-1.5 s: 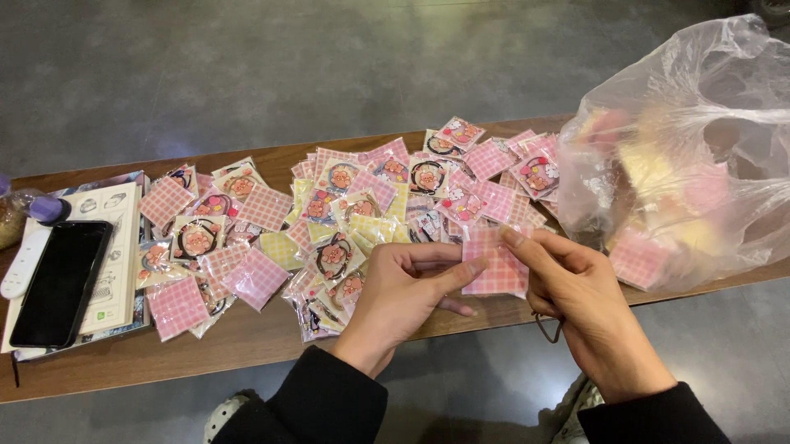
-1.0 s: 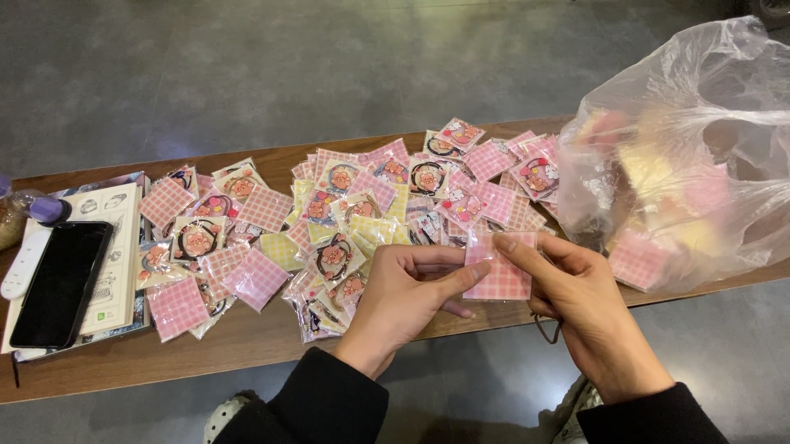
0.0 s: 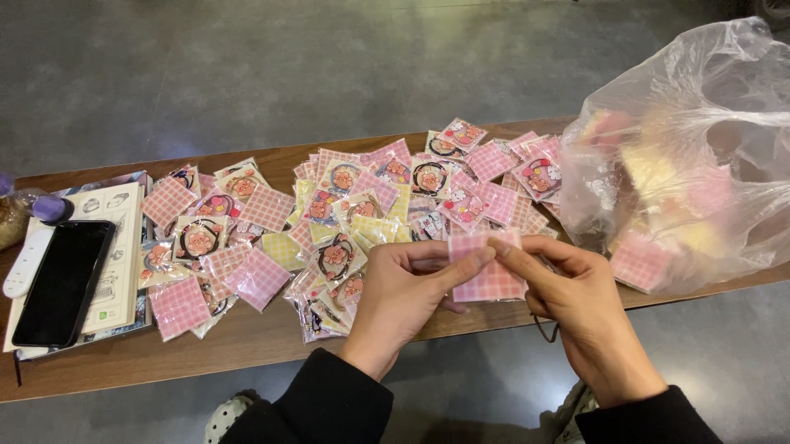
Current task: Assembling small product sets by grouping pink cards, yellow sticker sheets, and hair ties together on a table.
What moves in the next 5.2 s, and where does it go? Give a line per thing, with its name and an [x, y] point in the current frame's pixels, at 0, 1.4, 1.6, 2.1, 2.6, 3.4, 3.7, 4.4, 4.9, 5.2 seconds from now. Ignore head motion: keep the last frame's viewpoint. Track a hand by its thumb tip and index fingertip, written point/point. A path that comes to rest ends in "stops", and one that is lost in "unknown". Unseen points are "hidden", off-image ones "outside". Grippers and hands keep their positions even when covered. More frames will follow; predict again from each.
pink plaid card packet: [486, 265] [493, 307] [480, 293] [469, 279] [466, 275] [525, 224] [780, 156] hidden hidden hidden
dark brown hair ties: [546, 326] [510, 297] [486, 286] [494, 256] [465, 275] [519, 219] [779, 151] hidden hidden hidden
pink plaid card packet: hidden hidden hidden hidden hidden hidden hidden hidden [503, 249] [517, 341]
left hand: [489, 256]/[491, 252] [508, 294]/[500, 276] [483, 277]/[484, 265] [470, 256]/[470, 248] [467, 235]/[470, 235] [509, 223]/[493, 200] [522, 274]/[515, 276] [498, 333]/[494, 286] [489, 295]/[483, 253] [500, 398]/[465, 305]
right hand: [502, 249]/[491, 249] [540, 222]/[501, 218] [523, 224]/[522, 202] [509, 246]/[508, 231] [476, 265]/[478, 247] [555, 220]/[558, 206] outside [540, 269]/[550, 247] [513, 267]/[537, 254] [508, 354]/[491, 356]

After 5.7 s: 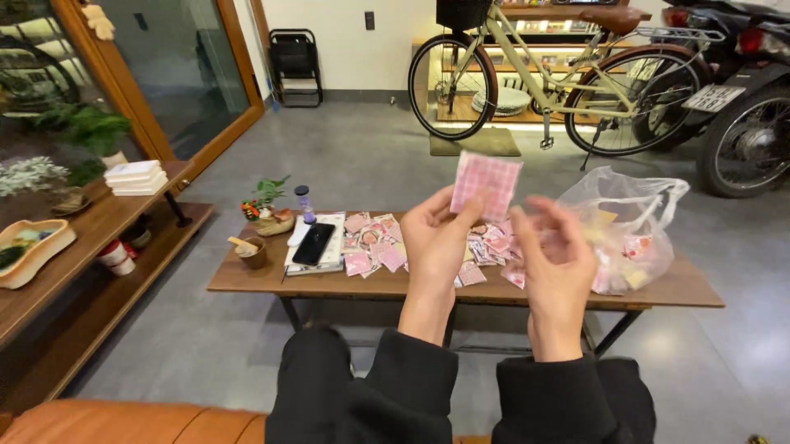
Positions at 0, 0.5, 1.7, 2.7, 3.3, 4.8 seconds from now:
pink plaid card packet: [485, 186] [528, 253] [442, 280] [462, 288] [458, 275] [459, 272]
left hand: [491, 196]/[478, 177] [542, 262]/[532, 241] [471, 284]/[470, 323] [461, 299]/[468, 286] [460, 299]/[457, 268] [466, 281]/[461, 255]
right hand: [510, 213]/[526, 201] [563, 290]/[579, 246] [455, 283]/[462, 257] [521, 252]/[513, 237] [512, 259]/[476, 240] [532, 253]/[548, 235]

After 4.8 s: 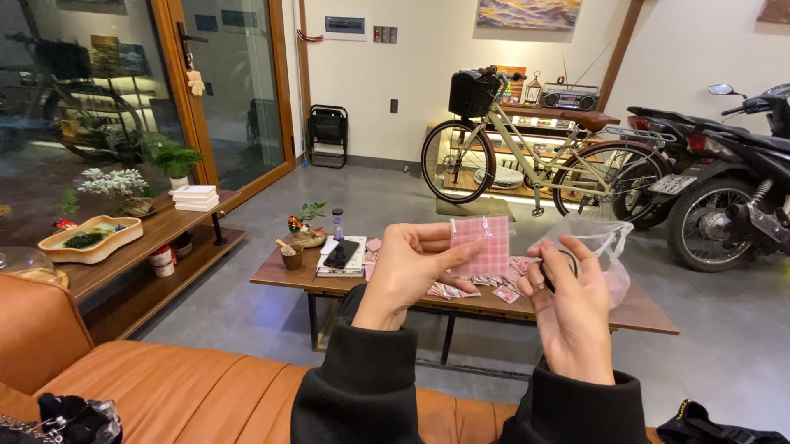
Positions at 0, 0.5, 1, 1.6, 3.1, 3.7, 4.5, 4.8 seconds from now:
pink plaid card packet: [480, 247] [487, 244] [500, 252] [505, 254] [490, 251] [497, 258] stops
dark hair ties: [559, 268] [553, 298] [557, 268] [554, 268] [555, 274] [565, 274] stops
left hand: [483, 249]/[484, 237] [489, 245]/[492, 243] [500, 256]/[497, 245] [505, 261]/[501, 248] [484, 226]/[479, 219] [478, 236]/[477, 226] [497, 243]/[487, 221] [484, 234]/[477, 227]
right hand: [545, 245]/[561, 235] [573, 222]/[532, 218] [519, 232]/[514, 229] [502, 230]/[502, 236] [512, 237]/[507, 242] [516, 234]/[516, 240] stops

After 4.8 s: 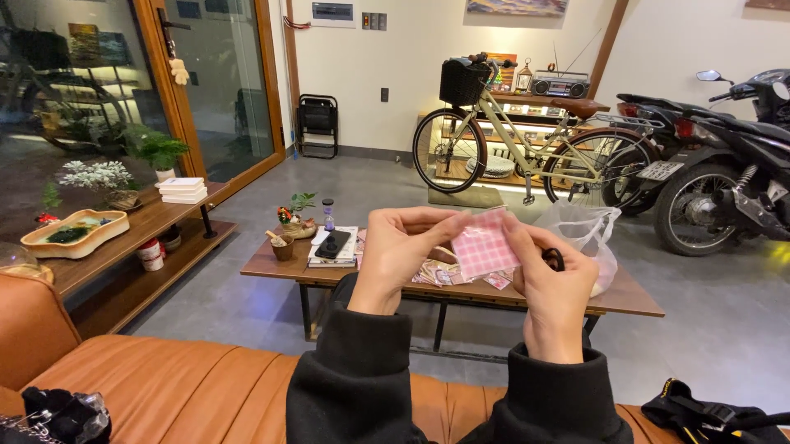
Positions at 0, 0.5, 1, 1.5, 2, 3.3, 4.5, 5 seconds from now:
pink plaid card packet: [485, 244] [462, 231] [473, 229] [530, 219] [562, 244] hidden hidden hidden
dark hair ties: [553, 259] [575, 255] [532, 250] [565, 239] [578, 258] hidden hidden hidden
pink plaid card packet: [497, 280] [497, 280] [497, 280] [497, 280] [497, 280] [490, 275] [459, 224] [463, 237]
left hand: [470, 219]/[463, 212] [446, 206]/[437, 202] [460, 200]/[457, 194] [474, 205]/[474, 207] [469, 245]/[470, 247] [459, 287]/[461, 280] [461, 225]/[461, 225] [463, 234]/[463, 235]
right hand: [504, 218]/[505, 227] [540, 208]/[526, 218] [485, 227]/[487, 234] [545, 217]/[543, 228] [566, 253]/[565, 255] [477, 286]/[493, 282] [465, 228]/[464, 231] [472, 238]/[470, 241]

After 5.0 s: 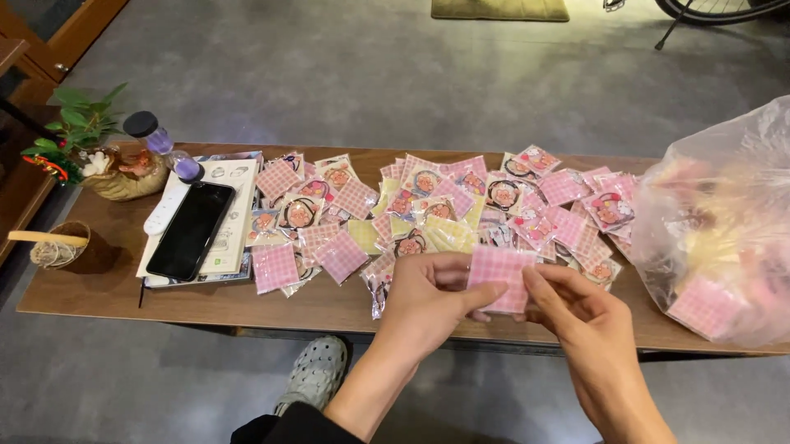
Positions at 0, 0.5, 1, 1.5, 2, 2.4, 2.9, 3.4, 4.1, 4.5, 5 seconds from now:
pink plaid card packet: [501, 280] [496, 271] [515, 282] [524, 276] [509, 267] [527, 275] [538, 282] [531, 282] [529, 279] [523, 269] [520, 268]
left hand: [505, 286]/[503, 271] [499, 275]/[494, 254] [522, 295]/[524, 275] [536, 295]/[541, 274] [518, 271]/[519, 259] [532, 288]/[542, 270] [527, 286]/[543, 279] [531, 277]/[531, 270] [524, 275]/[526, 271] [514, 264]/[516, 261] [514, 268]/[499, 257]
right hand: [529, 278]/[521, 276] [529, 281]/[538, 255] [520, 303]/[519, 279] [522, 298]/[516, 274] [516, 299]/[513, 258] [536, 290]/[531, 273] [558, 281]/[555, 273] [579, 266]/[573, 264] [584, 263]/[557, 257] [569, 261]/[550, 259] [575, 261]/[549, 249]

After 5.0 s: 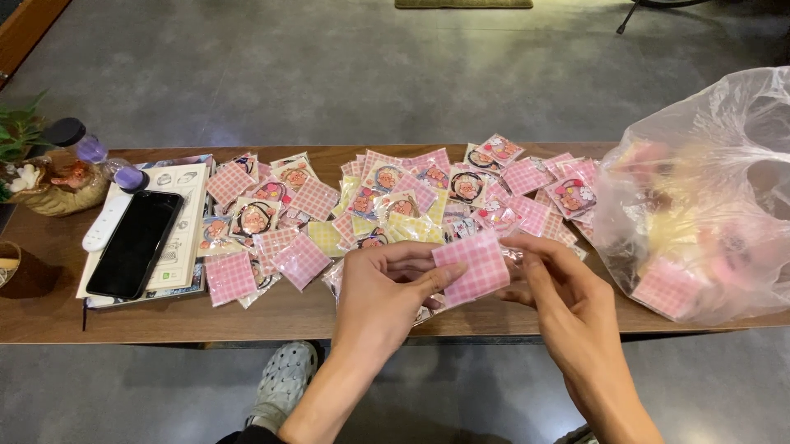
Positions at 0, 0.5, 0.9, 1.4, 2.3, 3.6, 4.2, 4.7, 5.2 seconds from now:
pink plaid card packet: [472, 266] [468, 269] [466, 267] [466, 268] [474, 264] [500, 284] [499, 283] [495, 277] [486, 270]
left hand: [465, 267]/[452, 256] [463, 263]/[451, 250] [459, 263]/[445, 246] [459, 264]/[445, 247] [460, 267]/[454, 245] [483, 293]/[479, 276] [484, 291]/[475, 274] [482, 286]/[476, 271] [469, 278]/[464, 261]
right hand: [528, 255]/[503, 245] [496, 272]/[487, 267] [507, 266]/[501, 267] [500, 268]/[495, 271] [512, 269]/[506, 261] [510, 257]/[498, 266] [504, 257]/[515, 284] [507, 257]/[506, 266] [515, 256]/[508, 264]

